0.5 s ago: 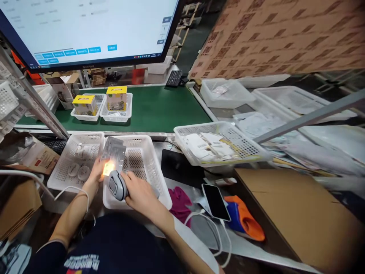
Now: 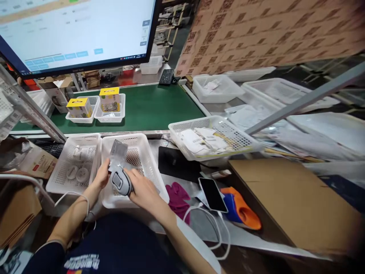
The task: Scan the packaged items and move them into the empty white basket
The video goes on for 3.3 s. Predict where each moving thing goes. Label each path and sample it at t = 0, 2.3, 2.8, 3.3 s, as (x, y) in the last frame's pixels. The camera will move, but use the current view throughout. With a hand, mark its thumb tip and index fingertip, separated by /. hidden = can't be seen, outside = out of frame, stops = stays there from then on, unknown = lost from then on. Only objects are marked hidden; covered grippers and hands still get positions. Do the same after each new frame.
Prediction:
grey handheld barcode scanner: (121, 181) (133, 185) (134, 184) (131, 176)
grey plastic packet: (118, 155) (118, 163) stops
bagged round white part: (72, 173) (106, 163) (112, 169) (112, 169)
left hand: (110, 156)/(116, 162) (109, 152)/(111, 156) (96, 145)/(96, 144) (85, 145)/(85, 147)
right hand: (133, 190)/(123, 171) (142, 194)/(135, 181) (142, 193)/(134, 174) (139, 183)/(131, 167)

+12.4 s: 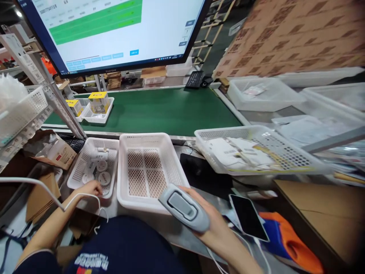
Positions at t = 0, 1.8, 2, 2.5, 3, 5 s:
grey handheld barcode scanner: (184, 208) (144, 176) (165, 183) (171, 191) (166, 190) (193, 197)
bagged round white part: (104, 178) hidden (155, 179) stops
bagged round white part: (102, 165) (102, 165) (102, 161) (102, 151) (137, 155) (144, 153)
right hand: (179, 212)/(171, 194) (157, 184)/(144, 166) (176, 193)/(161, 175) (186, 200)/(176, 191) (181, 201)/(172, 191) (198, 208)/(189, 191)

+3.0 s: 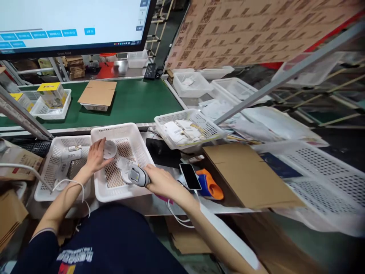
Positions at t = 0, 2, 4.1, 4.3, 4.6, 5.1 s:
grey handheld barcode scanner: (137, 176) (159, 177) (142, 156) (127, 159) (117, 161) (114, 175)
flat grey labelled pouch: hidden hidden hidden (74, 147) (87, 148) (98, 150)
left hand: (111, 157)/(104, 138) (81, 144)/(82, 140) (70, 155)/(65, 160) (71, 148)/(66, 149) (82, 147)/(79, 145) (107, 147)/(108, 148)
right hand: (150, 182)/(142, 176) (163, 185)/(155, 172) (136, 165)/(139, 159) (129, 165)/(131, 163) (124, 168)/(122, 165) (127, 180)/(115, 172)

